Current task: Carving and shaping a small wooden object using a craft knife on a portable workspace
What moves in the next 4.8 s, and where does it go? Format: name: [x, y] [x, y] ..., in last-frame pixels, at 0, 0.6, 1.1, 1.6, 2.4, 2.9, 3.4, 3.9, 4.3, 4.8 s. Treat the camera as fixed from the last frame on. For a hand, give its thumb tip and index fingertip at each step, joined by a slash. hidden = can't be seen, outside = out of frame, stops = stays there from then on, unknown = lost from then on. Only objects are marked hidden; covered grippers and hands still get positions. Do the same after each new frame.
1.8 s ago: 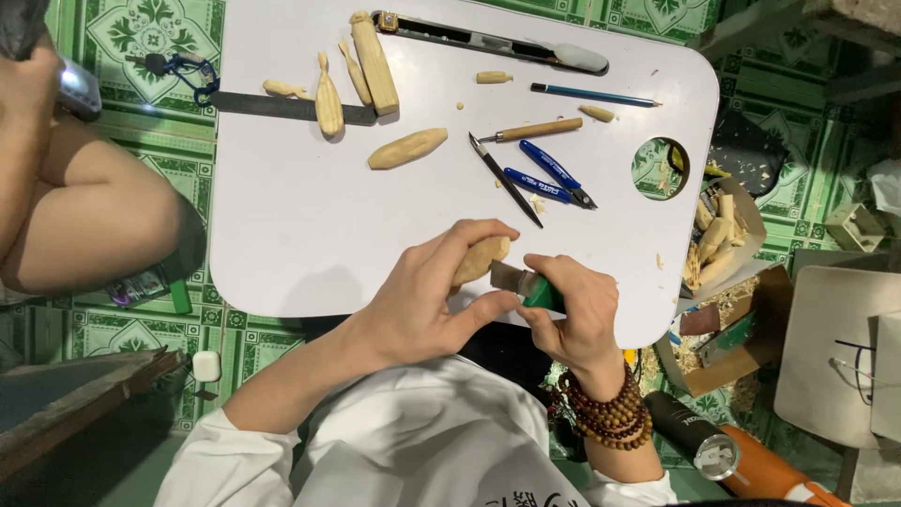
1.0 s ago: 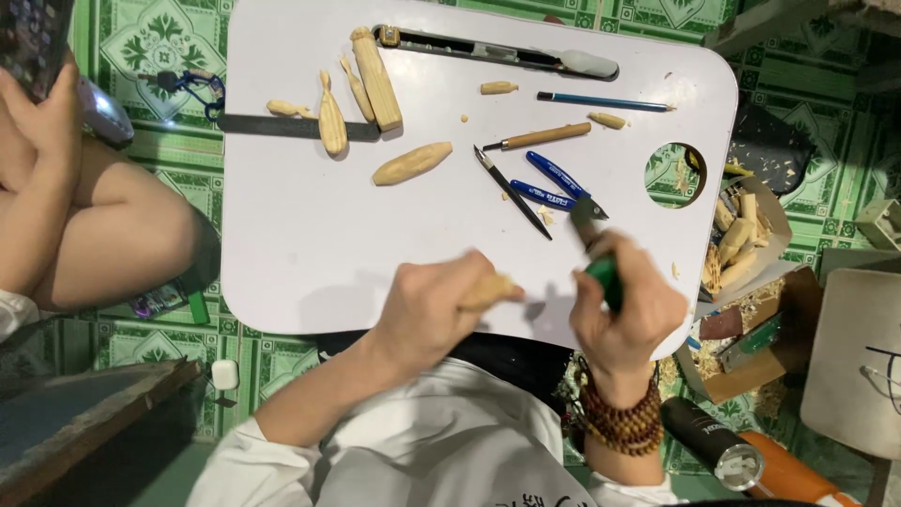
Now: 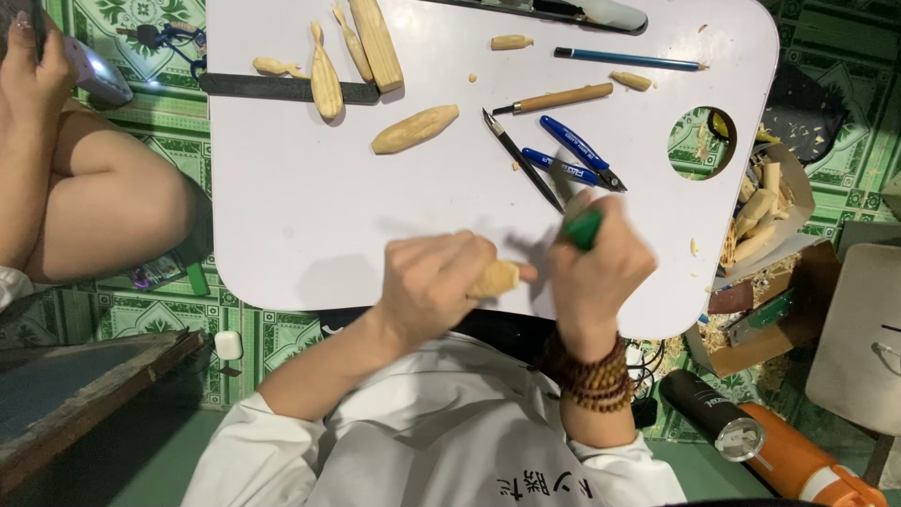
small pale wooden carving blank: [490, 279] [487, 228] [486, 246] [480, 247] [464, 235] [460, 239] [466, 248] [480, 283] [467, 234] [482, 242]
green-handled craft knife: [581, 225] [548, 264] [537, 286] [534, 285] [521, 254] [557, 233] [531, 277] [578, 244] [552, 276] [528, 281]
left hand: [533, 280]/[494, 271] [496, 258]/[509, 221] [522, 280]/[516, 231] [518, 283]/[508, 244] [492, 247]/[474, 252] [481, 249]/[469, 241] [512, 284]/[478, 260] [516, 286]/[481, 291] [488, 241]/[491, 187] [518, 288]/[502, 227]
right hand: [578, 191]/[583, 227] [516, 276]/[529, 223] [521, 306]/[527, 250] [511, 301]/[525, 250] [502, 277]/[531, 230] [538, 241]/[554, 201] [513, 289]/[508, 244] [560, 249]/[572, 206] [529, 281]/[534, 240] [506, 295]/[503, 243]

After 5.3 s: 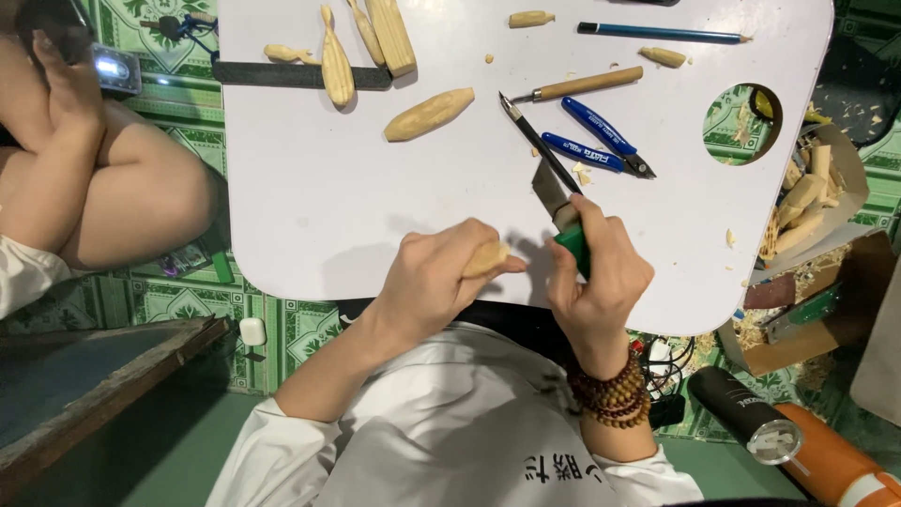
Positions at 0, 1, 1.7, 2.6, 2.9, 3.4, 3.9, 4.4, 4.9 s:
small pale wooden carving blank: [481, 261] [489, 268] [479, 221] [473, 218] [472, 222] [473, 243] [449, 222] [462, 242] [467, 270]
green-handled craft knife: [573, 241] [579, 233] [534, 264] [528, 261] [520, 259] [531, 231] [524, 257] [517, 265] [513, 251]
left hand: [520, 263]/[494, 255] [515, 261]/[514, 243] [520, 264]/[498, 199] [508, 254]/[484, 184] [509, 254]/[481, 194] [484, 239]/[480, 219] [477, 238]/[474, 213] [497, 266]/[475, 235] [504, 272]/[479, 267]
right hand: [547, 241]/[567, 192] [550, 236]/[571, 197] [506, 255]/[530, 251] [503, 251]/[521, 255] [503, 245]/[523, 254] [523, 224]/[536, 228] [495, 252]/[513, 250] [484, 254]/[514, 256] [481, 265]/[520, 242]

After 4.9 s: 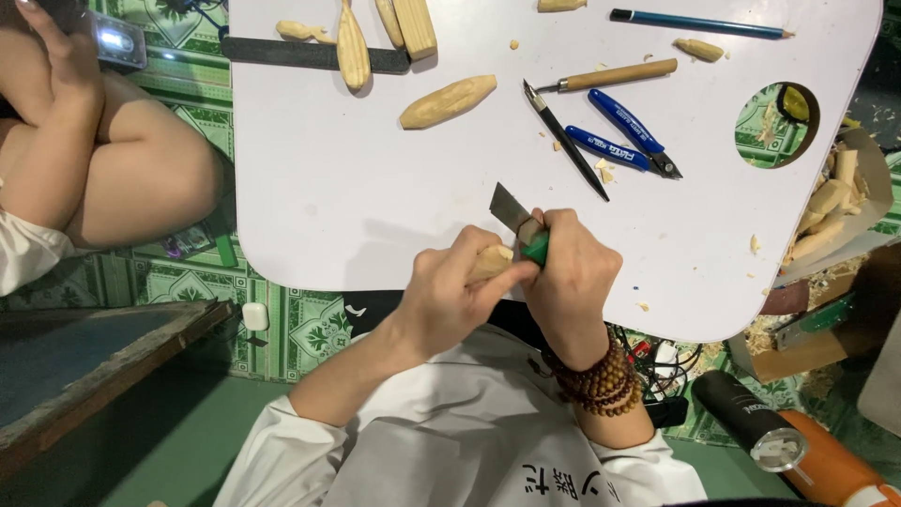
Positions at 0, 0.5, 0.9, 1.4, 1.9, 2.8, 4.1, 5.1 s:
small pale wooden carving blank: [487, 263] [483, 239] [494, 233] [484, 219] [493, 217] [498, 204] [488, 228] [495, 195]
green-handled craft knife: [535, 245] [542, 271] [528, 269] [534, 262] [538, 249] [556, 256] [540, 284] [534, 248]
left hand: [526, 267]/[500, 262] [501, 275]/[521, 206] [529, 267]/[516, 214] [523, 277]/[503, 174] [535, 246]/[510, 196] [533, 247]/[512, 158] [503, 234]/[516, 211] [504, 210]/[491, 174]
right hand: [502, 259]/[542, 236] [533, 245]/[535, 259] [521, 242]/[536, 261] [520, 250]/[534, 259] [544, 219]/[546, 243] [539, 250]/[546, 255] [536, 302]/[539, 236] [535, 259]/[545, 196]

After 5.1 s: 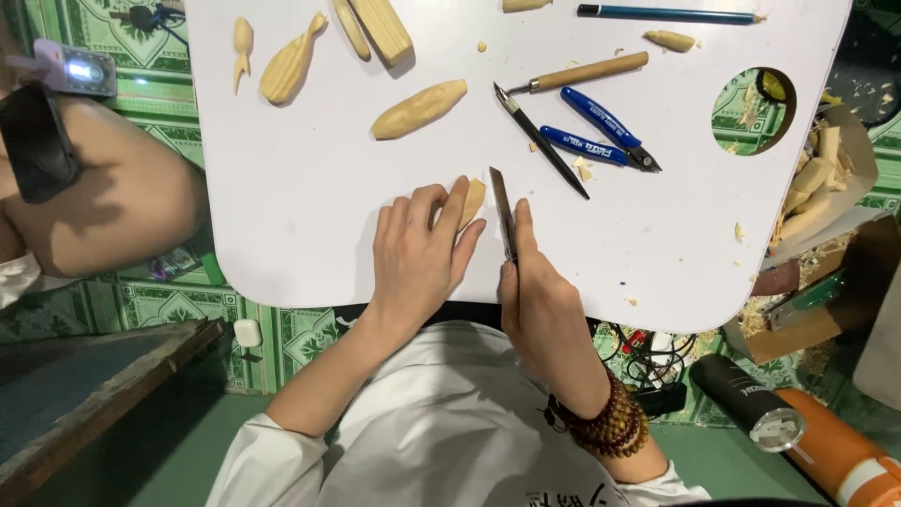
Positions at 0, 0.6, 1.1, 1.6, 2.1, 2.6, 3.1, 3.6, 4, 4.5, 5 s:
small pale wooden carving blank: [469, 204] [467, 208] [468, 210] [467, 210] [465, 208] [466, 211] [468, 213] [465, 211] [467, 216] [440, 241] [447, 299]
green-handled craft knife: [511, 256] [489, 253] [493, 250] [493, 243] [494, 238] [497, 240] [501, 250] [499, 249] [490, 246] [485, 283] [516, 342]
left hand: [480, 218]/[464, 183] [476, 220]/[463, 183] [478, 223]/[465, 185] [476, 221]/[463, 184] [467, 222]/[460, 188] [467, 226]/[462, 192] [470, 229]/[463, 194] [468, 227]/[462, 191] [473, 233]/[462, 199] [449, 249]/[443, 220] [490, 344]/[479, 295]
right hand: [513, 267]/[519, 202] [494, 258]/[488, 193] [495, 265]/[491, 201] [496, 269]/[493, 200] [512, 283]/[498, 204] [506, 271]/[501, 202] [499, 283]/[501, 215] [504, 292]/[501, 217] [495, 277]/[494, 205] [478, 296]/[482, 241] [483, 352]/[511, 294]

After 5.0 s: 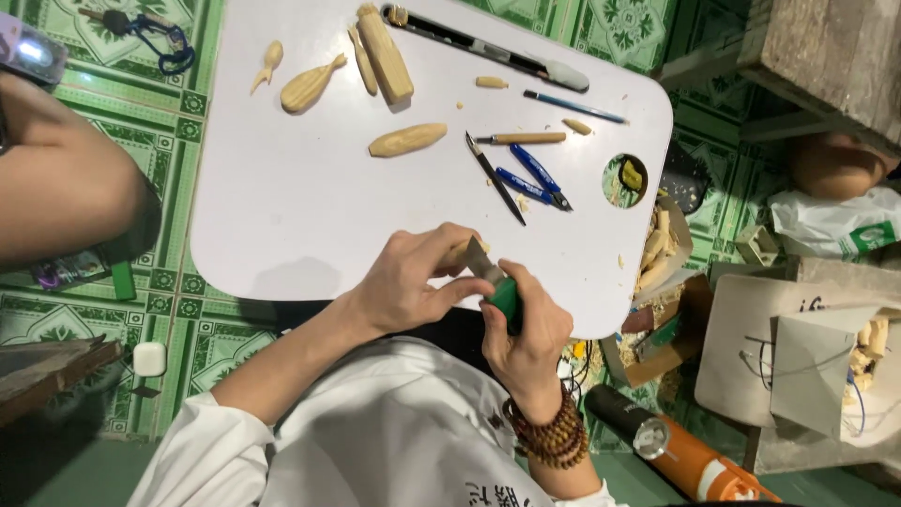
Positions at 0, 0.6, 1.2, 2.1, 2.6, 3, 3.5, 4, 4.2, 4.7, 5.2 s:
small pale wooden carving blank: [459, 255] [462, 233] [449, 228] [464, 256] [460, 222] [460, 211] [477, 234] [482, 236] [486, 235] [482, 230] [469, 217]
green-handled craft knife: [503, 296] [507, 277] [550, 264] [564, 256] [536, 253] [535, 261] [520, 284] [518, 287] [520, 286] [518, 281] [544, 266]
left hand: [492, 287]/[482, 254] [499, 273]/[489, 227] [492, 254]/[465, 229] [507, 275]/[479, 264] [453, 213]/[492, 217] [450, 208]/[483, 209] [494, 249]/[508, 227] [509, 284]/[507, 233] [511, 280]/[509, 233] [512, 264]/[503, 227] [483, 220]/[482, 223]
right hand: [478, 303]/[499, 261] [491, 287]/[505, 258] [541, 264]/[544, 240] [543, 263]/[557, 237] [532, 253]/[506, 241] [515, 276]/[509, 224] [509, 295]/[513, 256] [511, 303]/[514, 265] [512, 299]/[517, 264] [508, 286]/[515, 252] [543, 274]/[536, 238]

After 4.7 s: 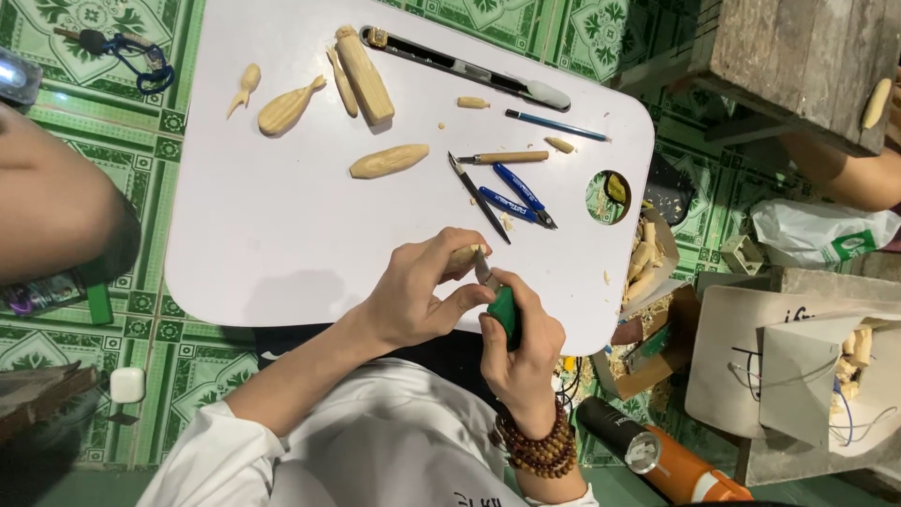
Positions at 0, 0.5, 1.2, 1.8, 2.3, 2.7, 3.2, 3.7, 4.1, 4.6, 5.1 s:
small pale wooden carving blank: [462, 259] [449, 246] [464, 272] [455, 276] [452, 272] [457, 271] [465, 275] [481, 260] [477, 261] [482, 257] [562, 195]
green-handled craft knife: [501, 307] [527, 292] [528, 297] [514, 291] [508, 281] [514, 280] [519, 272] [555, 278] [549, 276] [553, 264] [654, 201]
left hand: [492, 294]/[484, 255] [464, 249]/[463, 251] [465, 284]/[474, 271] [445, 287]/[449, 283] [446, 283]/[439, 282] [451, 281]/[446, 275] [472, 277]/[462, 268] [489, 269]/[493, 262] [482, 271]/[480, 270] [484, 267]/[476, 264] [565, 207]/[549, 201]
right hand: [491, 312]/[497, 277] [525, 300]/[519, 262] [496, 282]/[494, 267] [475, 281]/[462, 279] [472, 273]/[458, 286] [477, 273]/[460, 279] [487, 262]/[480, 276] [496, 261]/[495, 254] [490, 266]/[486, 260] [497, 259]/[490, 257] [580, 207]/[573, 192]

